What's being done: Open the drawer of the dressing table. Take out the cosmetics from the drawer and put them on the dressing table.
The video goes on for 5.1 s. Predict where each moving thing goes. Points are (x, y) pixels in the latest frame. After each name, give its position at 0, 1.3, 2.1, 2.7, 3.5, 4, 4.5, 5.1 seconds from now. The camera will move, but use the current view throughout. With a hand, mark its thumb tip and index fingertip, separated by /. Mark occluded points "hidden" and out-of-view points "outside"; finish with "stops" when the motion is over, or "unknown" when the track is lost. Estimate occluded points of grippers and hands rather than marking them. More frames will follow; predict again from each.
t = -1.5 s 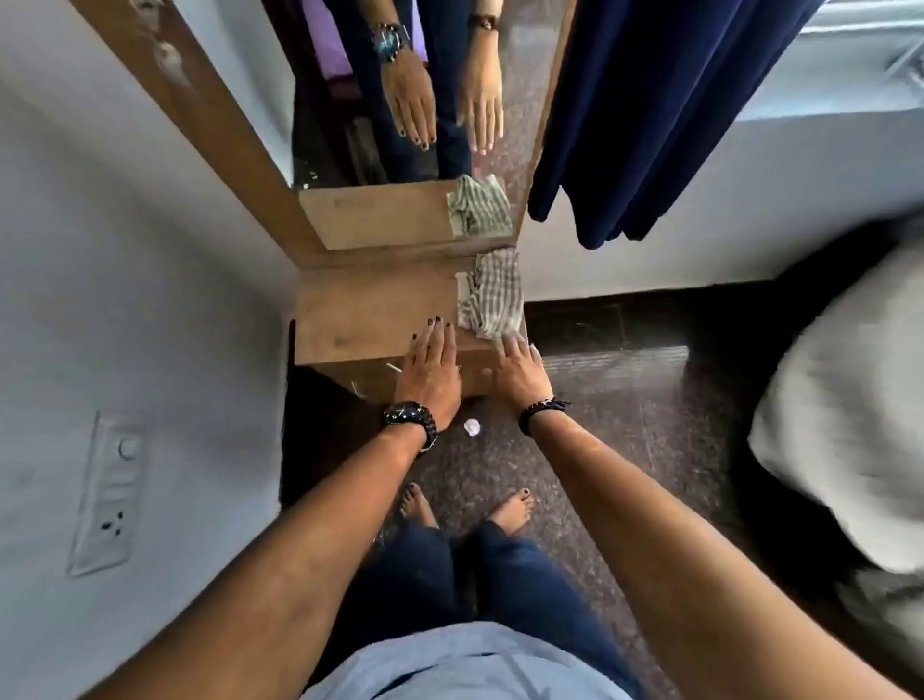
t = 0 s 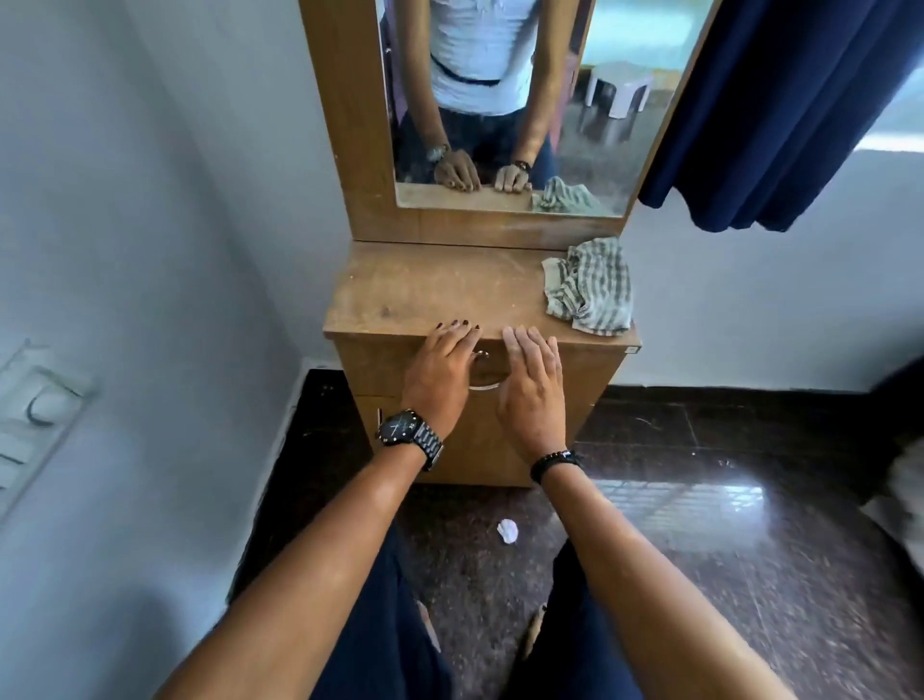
wooden drawer: (484, 371) (478, 396) (479, 438) (479, 484) stops
pink Vaseline tube: hidden hidden (494, 390) (494, 390) (499, 443) (511, 430) (472, 366) (415, 287)
left hand: (470, 359)/(473, 331) (460, 434)/(475, 420) (460, 430)/(454, 378) (460, 513)/(449, 454) (494, 457)/(485, 442) (495, 430)/(481, 420) (462, 356)/(447, 333) (404, 297)/(399, 283)
right hand: (517, 374)/(512, 330) (512, 442)/(492, 422) (515, 424)/(497, 419) (510, 503)/(495, 490) (484, 434)/(502, 420) (518, 420)/(527, 407) (478, 385)/(485, 338) (419, 317)/(421, 290)

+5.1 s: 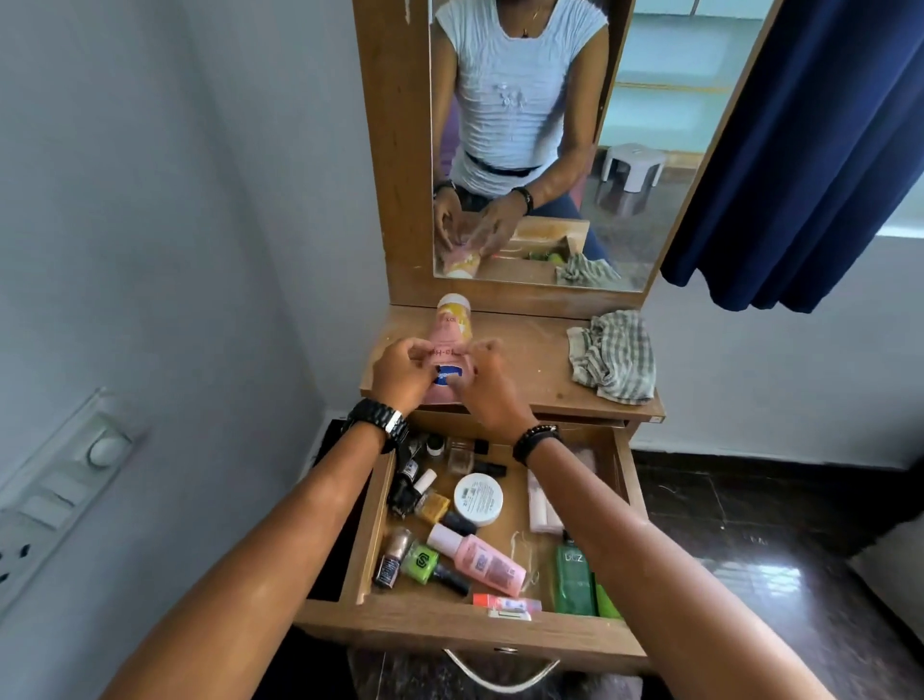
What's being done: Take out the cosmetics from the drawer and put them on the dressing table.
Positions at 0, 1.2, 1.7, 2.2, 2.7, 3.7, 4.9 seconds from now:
pink Vaseline tube: (449, 351) (421, 345) stops
green bottle with black cap: (573, 577) (573, 577) (573, 577) (573, 577) (573, 577) (573, 577) (529, 528)
lime green bottle: (606, 602) (606, 602) (606, 602) (606, 602) (606, 602) (606, 602) (579, 583)
left hand: (440, 360)/(435, 346) (536, 497)/(537, 484) (536, 502)/(517, 478) (537, 506)/(525, 486) (536, 511)/(535, 499) (536, 531)/(548, 534) (537, 504)/(533, 486)
right hand: (452, 380)/(455, 354) (560, 515)/(564, 489) (541, 525)/(562, 473) (561, 508)/(575, 486) (574, 498)/(581, 478) (593, 547)/(557, 531) (584, 581)/(564, 542)

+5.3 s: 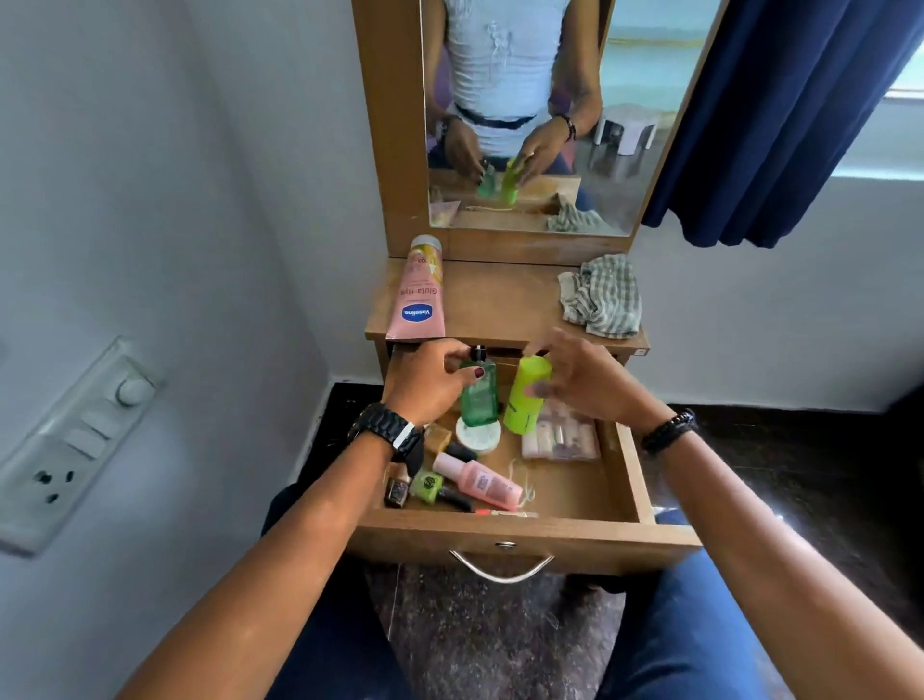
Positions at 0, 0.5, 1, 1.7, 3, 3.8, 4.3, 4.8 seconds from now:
green bottle with black cap: (478, 390) (373, 289) stops
lime green bottle: (527, 393) (458, 284) (451, 289) stops
clear case of pink nails: (562, 433) (562, 433) (562, 433) (562, 433) (549, 426) (533, 324) (519, 296) (520, 280)
left hand: (480, 370)/(472, 351) (369, 268)/(360, 256) (380, 282)/(363, 271) (429, 343)/(409, 328) (513, 427)/(533, 424) (487, 351)/(502, 321) (506, 355)/(510, 313) (505, 339)/(515, 289)
right hand: (521, 395)/(524, 359) (457, 282)/(461, 259) (447, 294)/(451, 261) (488, 348)/(496, 325) (568, 425)/(568, 419) (555, 331)/(553, 325) (537, 326)/(541, 323) (552, 316)/(543, 310)

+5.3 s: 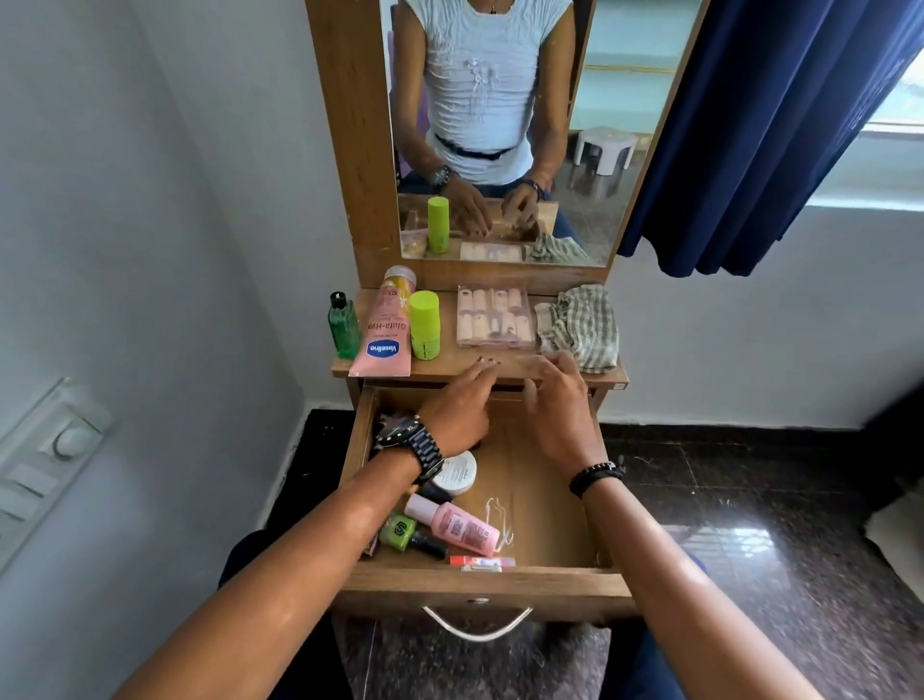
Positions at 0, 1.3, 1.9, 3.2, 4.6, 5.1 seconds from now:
round white jar: (455, 472) (492, 451) (512, 309) (513, 288) stops
beige nail polish with tall black cap: hidden hidden hidden (450, 441) (426, 423) (470, 365)
clear pink nail polish with black cap: (442, 427) (442, 427) (442, 427) (442, 427) (473, 443) (515, 357)
left hand: (475, 401)/(499, 356) (457, 454)/(474, 425) (466, 392)/(463, 340) (429, 459)/(442, 421) (436, 433)/(427, 422) (486, 374)/(477, 356)
right hand: (535, 379)/(523, 356) (486, 469)/(495, 440) (506, 313)/(520, 301) (469, 450)/(474, 442) (487, 439)/(484, 443) (534, 358)/(530, 353)

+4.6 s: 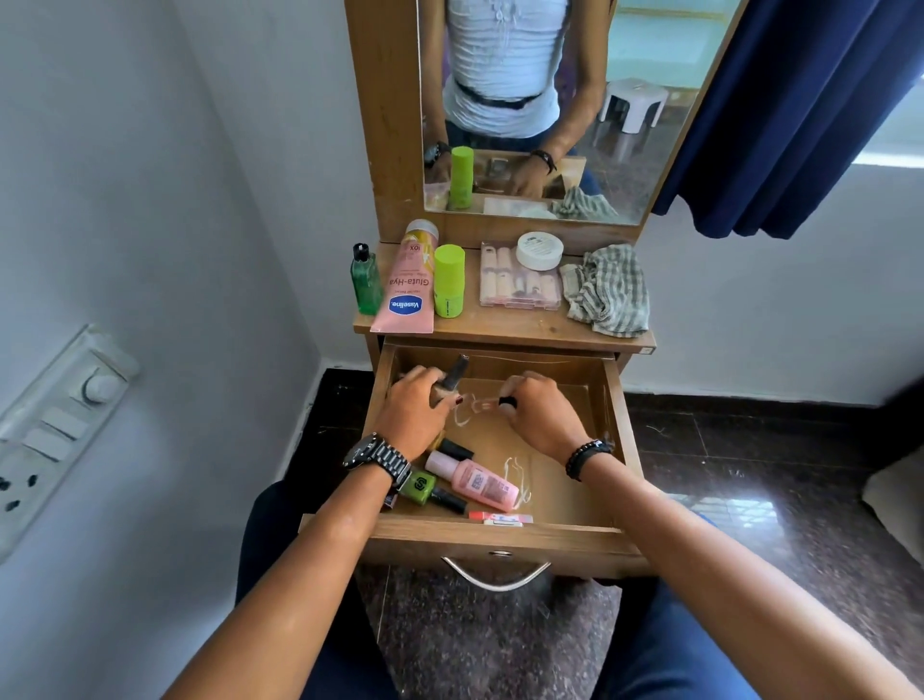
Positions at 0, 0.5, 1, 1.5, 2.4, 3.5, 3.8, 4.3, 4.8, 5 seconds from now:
beige nail polish with tall black cap: (448, 382) (496, 324) (518, 258) (547, 251) stops
clear pink nail polish with black cap: (492, 404) (539, 318) stops
small pink bottle with pale cap: (478, 482) (478, 482) (478, 482) (478, 482) (479, 484) (402, 421) (411, 423) (446, 423) (449, 420) (451, 416)
mustard yellow nail polish: (449, 447) (449, 447) (449, 447) (449, 447) (449, 447) (444, 440) (450, 439) (531, 382) (559, 279) (552, 271)
left hand: (457, 393)/(447, 382) (512, 334)/(502, 316) (523, 275)/(517, 256) (536, 263)/(536, 246) (447, 460)/(457, 437) (418, 413)/(409, 393) (430, 416)/(415, 388) (461, 412)/(449, 388) (463, 410)/(455, 384) (465, 406)/(457, 380)
right hand: (507, 401)/(504, 405) (560, 319)/(555, 314) (565, 319)/(563, 300) (561, 329)/(567, 313) (475, 490)/(472, 463) (471, 451)/(465, 430) (477, 442)/(476, 441) (556, 357)/(553, 354) (583, 250)/(566, 244) (578, 242)/(559, 233)

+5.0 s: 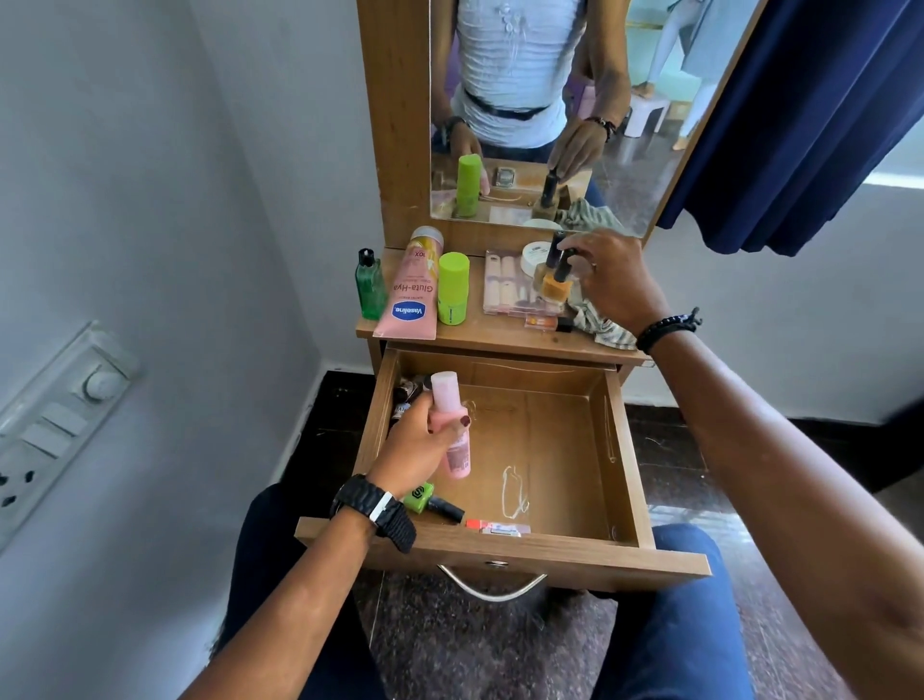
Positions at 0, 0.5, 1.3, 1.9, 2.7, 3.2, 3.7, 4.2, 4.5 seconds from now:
small pink bottle with pale cap: (452, 424) (475, 391) (518, 291) (518, 273) stops
small silver bottle with dark cap: (430, 386) (430, 386) (430, 386) (430, 386) (430, 386) (425, 407) (439, 431) (409, 398) (379, 384)
left hand: (466, 414)/(459, 388) (489, 382)/(480, 364) (495, 355)/(484, 334) (498, 367)/(489, 340) (383, 419)/(388, 399) (400, 416)/(399, 391) (399, 421)/(399, 394) (416, 406)/(410, 390) (387, 395)/(380, 387)
right hand: (584, 253)/(565, 244) (583, 267)/(569, 251) (518, 313)/(534, 303) (516, 292)/(533, 289) (439, 411)/(435, 395) (436, 395)/(429, 380) (443, 438)/(437, 412) (423, 378)/(421, 376) (439, 402)/(409, 378)

